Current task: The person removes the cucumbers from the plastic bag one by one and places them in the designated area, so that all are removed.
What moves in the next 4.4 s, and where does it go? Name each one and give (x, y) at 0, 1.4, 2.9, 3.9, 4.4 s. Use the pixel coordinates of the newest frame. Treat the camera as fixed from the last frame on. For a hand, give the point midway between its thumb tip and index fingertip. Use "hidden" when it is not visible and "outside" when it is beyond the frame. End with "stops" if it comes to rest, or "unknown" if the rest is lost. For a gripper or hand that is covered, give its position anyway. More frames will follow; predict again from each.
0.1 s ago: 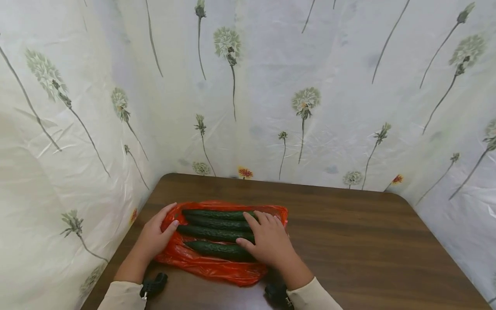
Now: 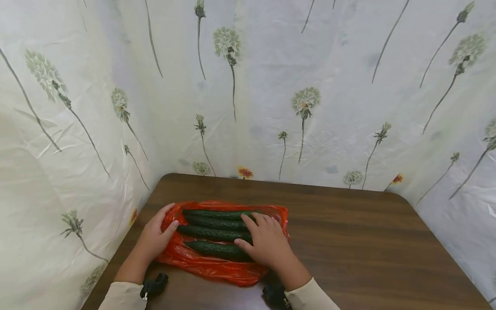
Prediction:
long dark green cucumber: (229, 251) (229, 251) (235, 257) (240, 247) (257, 242)
right hand: (248, 225) (229, 244) (228, 256) (241, 249) (257, 243)

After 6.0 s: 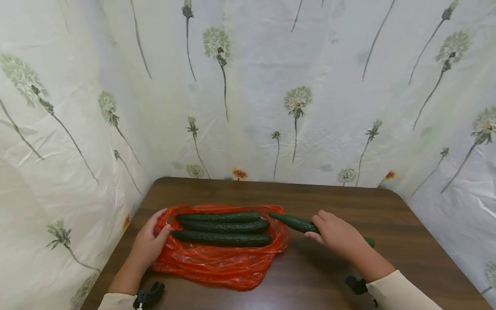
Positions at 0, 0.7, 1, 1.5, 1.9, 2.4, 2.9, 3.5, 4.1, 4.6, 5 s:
long dark green cucumber: (322, 230) (344, 230) (351, 231) (358, 231) stops
right hand: (319, 230) (338, 230) (343, 230) (348, 230) (348, 231) (349, 231) (346, 229) (328, 217) (298, 209) (273, 210) (257, 215)

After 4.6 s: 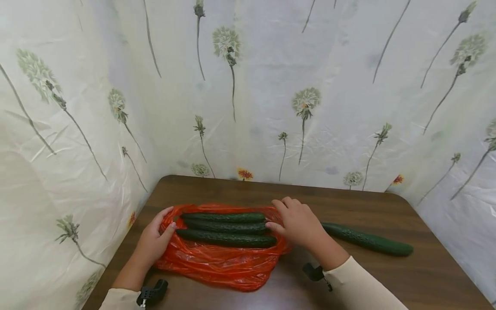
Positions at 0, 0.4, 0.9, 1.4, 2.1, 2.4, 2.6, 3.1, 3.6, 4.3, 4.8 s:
right hand: (278, 212) (262, 216) (242, 223) (236, 229) (234, 237) (234, 238) (233, 239) (233, 244) (231, 247) stops

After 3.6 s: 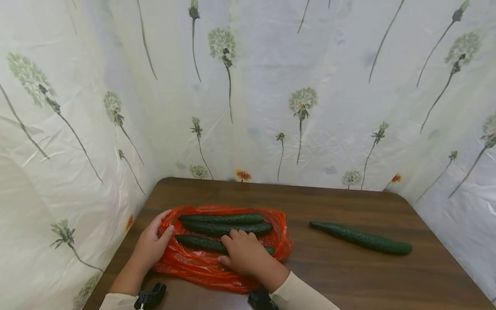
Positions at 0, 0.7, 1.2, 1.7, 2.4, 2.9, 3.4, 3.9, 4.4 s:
long dark green cucumber: (225, 246) (225, 248) (227, 249) (230, 246) (235, 239) (240, 229) (246, 219) (243, 215) (259, 208)
right hand: (230, 249) (231, 250) (232, 250) (236, 248) (242, 239) (250, 229) (252, 219) (247, 212) (264, 207)

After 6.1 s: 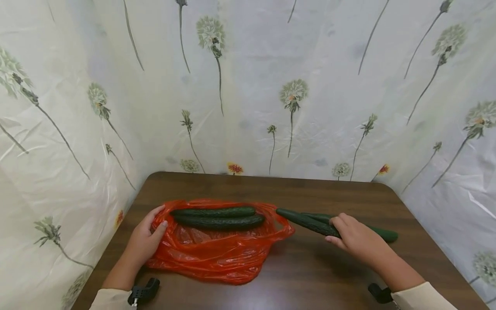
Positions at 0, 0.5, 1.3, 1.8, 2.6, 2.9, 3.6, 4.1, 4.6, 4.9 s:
long dark green cucumber: (336, 232) (346, 233) (356, 236) (358, 238) (359, 242) stops
right hand: (335, 231) (347, 233) (356, 235) (358, 237) (358, 241) (356, 238) (320, 215) (286, 202) (253, 205) (240, 209)

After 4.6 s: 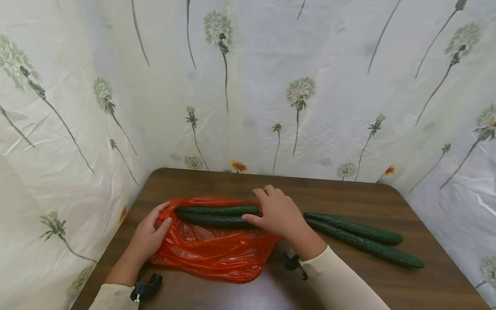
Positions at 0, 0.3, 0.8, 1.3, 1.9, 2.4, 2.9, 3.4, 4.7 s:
long dark green cucumber: (222, 221) (222, 221) (222, 221) (222, 221) (223, 224) (223, 225) (223, 226) (223, 226) (230, 211)
right hand: (257, 204) (244, 207) (230, 213) (227, 220) (227, 224) (227, 225) (226, 227) (228, 226) (236, 213)

